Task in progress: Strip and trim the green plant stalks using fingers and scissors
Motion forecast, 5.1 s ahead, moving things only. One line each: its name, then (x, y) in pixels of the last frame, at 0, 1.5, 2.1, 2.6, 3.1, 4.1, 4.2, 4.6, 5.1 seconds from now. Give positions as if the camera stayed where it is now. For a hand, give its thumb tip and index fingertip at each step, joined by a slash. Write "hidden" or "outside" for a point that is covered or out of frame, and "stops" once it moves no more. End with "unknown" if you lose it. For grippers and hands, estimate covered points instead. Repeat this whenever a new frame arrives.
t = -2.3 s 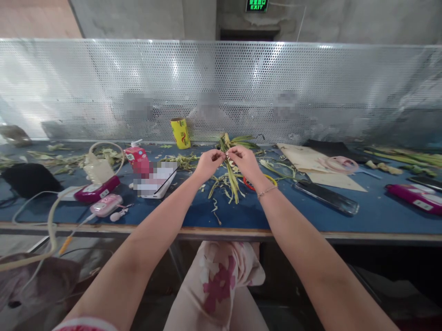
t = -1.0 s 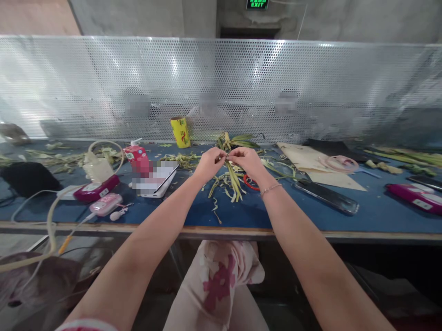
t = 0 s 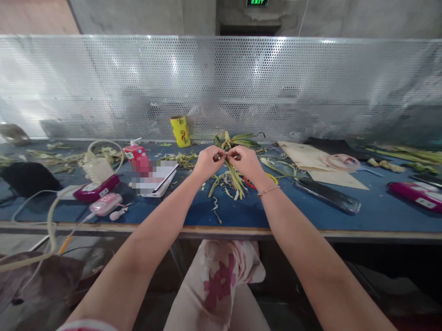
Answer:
pale green leafy plant stalk: (232, 170) (230, 169) (226, 168) (227, 168) (227, 169) (213, 173) stops
left hand: (222, 158)/(224, 157) (224, 155)/(225, 156) (225, 156)/(225, 157) (225, 158)/(226, 160) (224, 158)/(225, 160) (224, 157)/(216, 166) (226, 154)/(219, 166) (227, 151)/(223, 162) (224, 150)/(219, 160)
right hand: (229, 157)/(228, 157) (229, 155)/(225, 156) (232, 158)/(229, 158) (233, 161)/(232, 161) (234, 160)/(235, 160) (224, 166)/(231, 171) (222, 165)/(228, 171) (221, 164)/(228, 170) (219, 163)/(227, 170)

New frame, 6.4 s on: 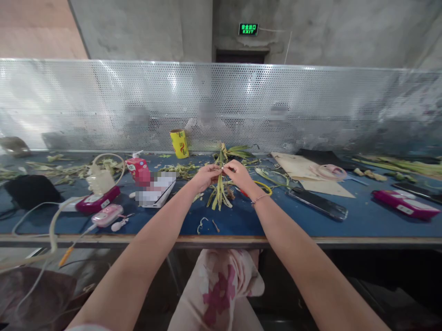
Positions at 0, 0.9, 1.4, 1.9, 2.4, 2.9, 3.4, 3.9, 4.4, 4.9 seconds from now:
pale green leafy plant stalk: (220, 178) (215, 172) (195, 155) (188, 157) (182, 159) (187, 159) (194, 159) stops
scissors with red and yellow handles: (258, 186) (247, 187) (239, 163) (230, 167) (222, 174) (223, 172) stops
left hand: (225, 171)/(221, 170) (214, 170)/(214, 163) (209, 158)/(211, 160) (200, 159)/(199, 159) (193, 157)/(194, 157) (199, 157)/(199, 158) (208, 161)/(210, 161) (208, 161)/(211, 163) (209, 160)/(210, 160) (207, 160)/(210, 159)
right hand: (223, 169)/(224, 173) (241, 186)/(247, 183) (242, 171)/(246, 162) (227, 174)/(232, 163) (219, 181)/(224, 171) (219, 178)/(225, 169) (219, 177)/(227, 168) (220, 176)/(224, 173) (226, 176)/(224, 172) (220, 178)/(224, 175)

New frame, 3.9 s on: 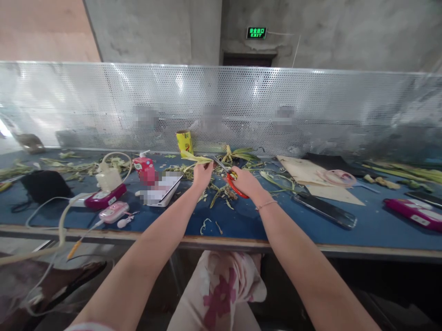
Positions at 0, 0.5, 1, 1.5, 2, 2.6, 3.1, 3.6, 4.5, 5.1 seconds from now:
pale green leafy plant stalk: (201, 160) (200, 160) (200, 159) (199, 160) (198, 160) (190, 165) (193, 162) (200, 163) stops
scissors with red and yellow handles: (227, 172) (228, 172) (227, 172) (228, 171) (230, 168) (233, 166) (229, 169) (229, 172) (230, 171) (243, 167)
left hand: (213, 162)/(216, 164) (214, 161)/(215, 161) (212, 161)/(215, 160) (212, 160)/(212, 160) (210, 160)/(212, 160) (201, 161)/(200, 160) (202, 157)/(205, 159) (206, 161)/(212, 160) (207, 161)/(212, 161) (210, 161)/(210, 164)
right hand: (225, 178)/(229, 175) (230, 177)/(229, 173) (224, 179)/(228, 177) (225, 179)/(229, 174) (227, 174)/(231, 172) (228, 175)/(233, 166) (226, 179)/(232, 168) (227, 178)/(233, 169) (228, 178)/(232, 173) (236, 167)/(242, 169)

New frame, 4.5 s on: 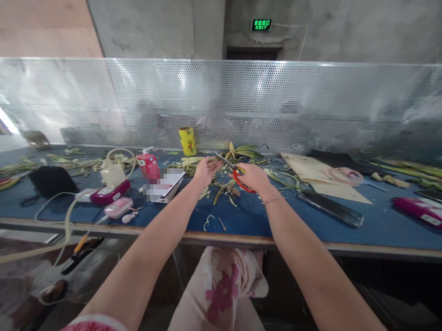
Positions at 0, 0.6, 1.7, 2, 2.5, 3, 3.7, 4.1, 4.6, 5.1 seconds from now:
pale green leafy plant stalk: (203, 159) (203, 158) (229, 159) (234, 161) (231, 162) (230, 165) (228, 166) (228, 165) (229, 165) (231, 162)
scissors with red and yellow handles: (233, 167) (246, 164) (250, 189) stops
left hand: (210, 157)/(215, 157) (213, 158)/(213, 160) (233, 168)/(228, 165) (234, 169)/(228, 168) (231, 165)/(229, 167) (227, 164)/(225, 166) (231, 164)/(226, 167) (231, 166)/(226, 167) (235, 174)/(229, 166) (232, 176)/(229, 163)
right hand: (231, 175)/(235, 170) (239, 163)/(246, 166) (231, 164)/(232, 164) (233, 164)/(232, 166) (233, 164)/(234, 166) (234, 165)/(236, 163) (226, 171)/(228, 177) (226, 173)/(228, 171) (229, 167)/(228, 169) (232, 165)/(232, 165)

